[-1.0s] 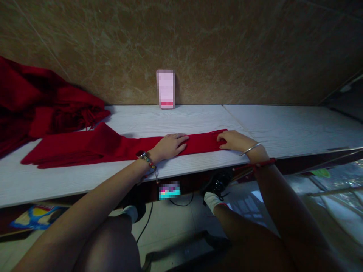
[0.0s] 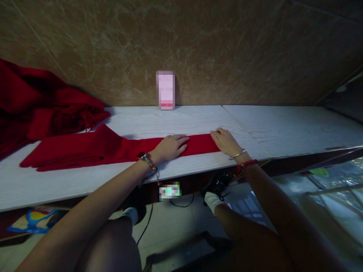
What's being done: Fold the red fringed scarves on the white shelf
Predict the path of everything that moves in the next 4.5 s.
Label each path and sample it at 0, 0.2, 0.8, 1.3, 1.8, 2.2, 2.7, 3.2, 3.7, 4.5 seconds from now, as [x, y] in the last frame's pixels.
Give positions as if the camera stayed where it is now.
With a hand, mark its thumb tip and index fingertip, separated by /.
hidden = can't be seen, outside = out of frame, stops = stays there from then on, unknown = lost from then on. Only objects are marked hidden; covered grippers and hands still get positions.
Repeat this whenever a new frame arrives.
right hand: [212, 135]/[209, 135] [220, 133]/[217, 135] [207, 136]/[202, 132] [223, 135]/[216, 133] [214, 152]/[210, 133] [223, 148]/[219, 134] [218, 149]/[212, 130] [226, 148]/[222, 134] [215, 152]/[207, 131] [215, 133]/[212, 120]

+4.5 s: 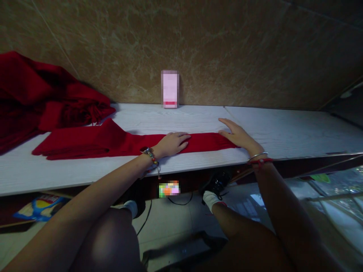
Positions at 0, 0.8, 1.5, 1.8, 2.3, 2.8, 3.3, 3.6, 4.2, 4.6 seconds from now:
left hand: [188, 143]/[190, 137] [188, 143]/[190, 137] [188, 148]/[187, 137] [187, 153]/[185, 148] [187, 151]/[185, 151] [185, 146]/[184, 147] [186, 153]/[185, 153] [186, 151]/[184, 151] [187, 156]/[188, 154] [183, 149]/[188, 141]
right hand: [216, 132]/[214, 120] [220, 137]/[215, 132] [195, 144]/[190, 135] [203, 147]/[197, 148] [204, 147]/[199, 149] [208, 141]/[202, 143] [206, 148]/[204, 153] [208, 147]/[205, 152] [207, 152]/[206, 157] [200, 140]/[197, 137]

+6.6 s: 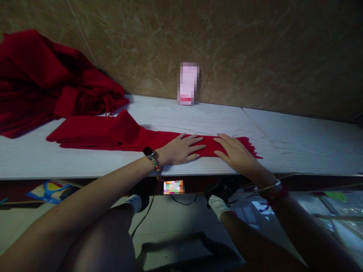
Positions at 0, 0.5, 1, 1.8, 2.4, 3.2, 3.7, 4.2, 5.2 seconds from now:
left hand: [200, 156]/[205, 147] [200, 157]/[202, 143] [202, 159]/[198, 138] [198, 153]/[195, 134] stops
right hand: [215, 150]/[212, 141] [234, 146]/[227, 138] [206, 147]/[203, 137] [222, 138]/[217, 130] [231, 143]/[224, 136] [220, 143]/[216, 136] [219, 136]/[214, 128] [228, 141]/[222, 135] [229, 146]/[225, 138]

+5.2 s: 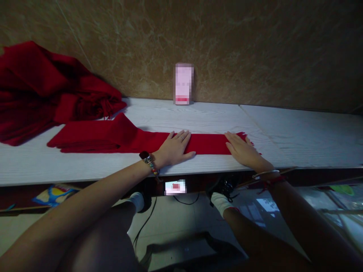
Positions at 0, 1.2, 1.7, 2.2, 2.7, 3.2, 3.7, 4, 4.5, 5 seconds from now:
red fringed scarf: [150, 142] [151, 142] [151, 142] [150, 142] [161, 140] [195, 139] stops
left hand: [195, 153]/[190, 135] [195, 152]/[190, 135] [195, 152]/[190, 135] [195, 153]/[190, 135] [191, 153]/[186, 135] [184, 138]/[186, 124] [180, 144]/[179, 127] [179, 144]/[178, 127] [188, 143]/[187, 130] [214, 155]/[210, 140]
right hand: [227, 144]/[223, 135] [234, 138]/[232, 131] [215, 145]/[210, 136] [202, 146]/[199, 136] [215, 146]/[210, 136] [241, 139]/[235, 133] [230, 134]/[225, 135] [230, 131]/[226, 134] [234, 133]/[229, 135] [240, 131]/[235, 134]

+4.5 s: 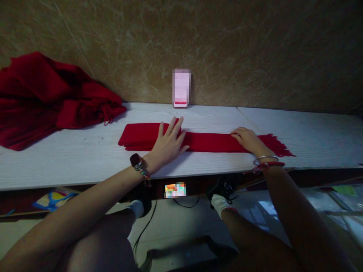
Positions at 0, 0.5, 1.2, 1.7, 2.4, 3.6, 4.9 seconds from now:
left hand: [186, 146]/[185, 133] [212, 158]/[208, 142] [212, 157]/[207, 141] [211, 156]/[206, 141] [211, 156]/[206, 141] [207, 155]/[202, 140] [129, 130]/[130, 123]
right hand: [231, 135]/[227, 138] [238, 134]/[233, 136] [220, 139]/[213, 135] [240, 138]/[235, 134] [224, 144]/[220, 136] [217, 145]/[213, 136] [169, 143]/[165, 120]

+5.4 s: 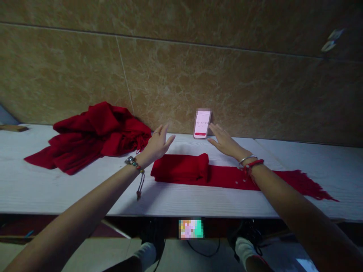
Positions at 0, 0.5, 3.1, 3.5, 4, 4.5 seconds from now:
left hand: [174, 136]/[168, 125] [188, 134]/[184, 125] [178, 149]/[175, 140] [177, 150]/[174, 141] [172, 149]/[171, 148] [161, 149]/[163, 152]
right hand: [207, 139]/[205, 125] [206, 122]/[205, 113] [213, 139]/[205, 136] [210, 141]/[203, 141] [207, 144]/[202, 136] [199, 157]/[196, 146]

